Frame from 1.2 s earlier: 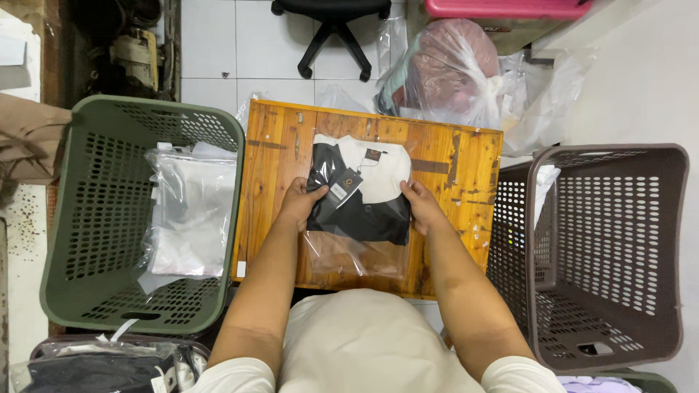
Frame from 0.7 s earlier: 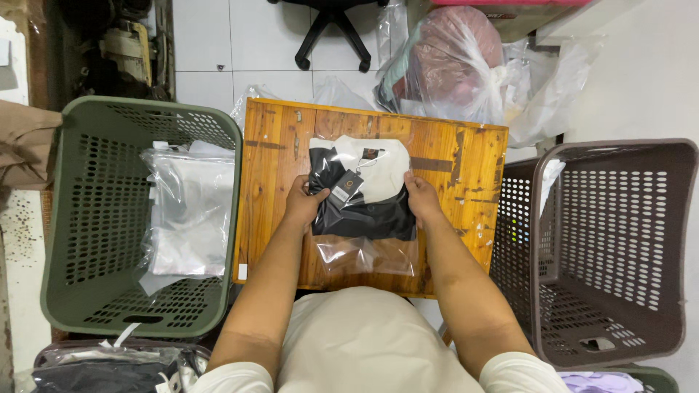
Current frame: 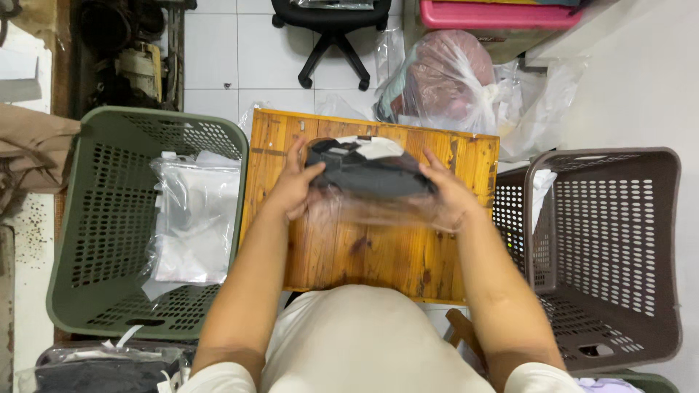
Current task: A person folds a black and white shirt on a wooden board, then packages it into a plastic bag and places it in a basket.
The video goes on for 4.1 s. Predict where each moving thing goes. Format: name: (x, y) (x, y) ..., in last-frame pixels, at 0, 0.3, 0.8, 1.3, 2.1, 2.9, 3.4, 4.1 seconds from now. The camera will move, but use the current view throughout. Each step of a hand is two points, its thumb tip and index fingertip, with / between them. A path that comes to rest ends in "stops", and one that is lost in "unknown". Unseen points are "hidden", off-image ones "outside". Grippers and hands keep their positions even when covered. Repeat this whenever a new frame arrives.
black and white shirt in clear plastic bag: (368, 170) (369, 159) (357, 173) (350, 185) (359, 215) (363, 210) (362, 220) (357, 225)
left hand: (324, 165)/(305, 143) (320, 140)/(325, 137) (317, 193)/(319, 167) (305, 234)/(303, 205) (301, 191)/(300, 184) (299, 188)/(298, 182) (299, 199)/(296, 202) (302, 220)/(304, 200)
right hand: (413, 170)/(421, 151) (430, 150)/(423, 143) (413, 195)/(415, 177) (402, 224)/(410, 217) (422, 193)/(423, 187) (430, 188)/(429, 181) (428, 201)/(429, 201) (418, 223)/(426, 208)

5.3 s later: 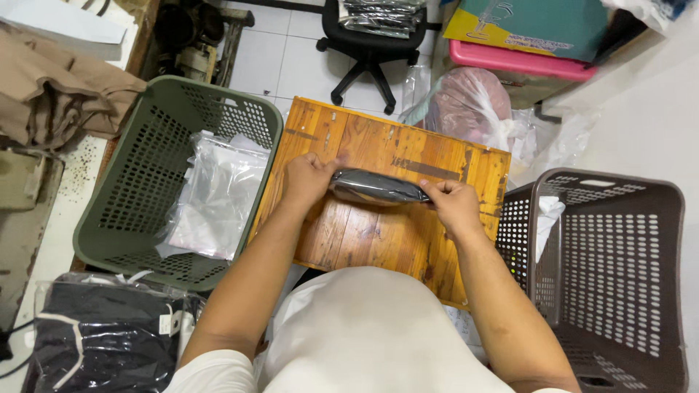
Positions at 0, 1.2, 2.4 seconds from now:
black and white shirt in clear plastic bag: (378, 188) (358, 225) outside
left hand: (337, 162)/(322, 174) (330, 236)/(320, 234) outside
right hand: (425, 181)/(428, 191) (387, 228)/(392, 215) (43, 392)/outside

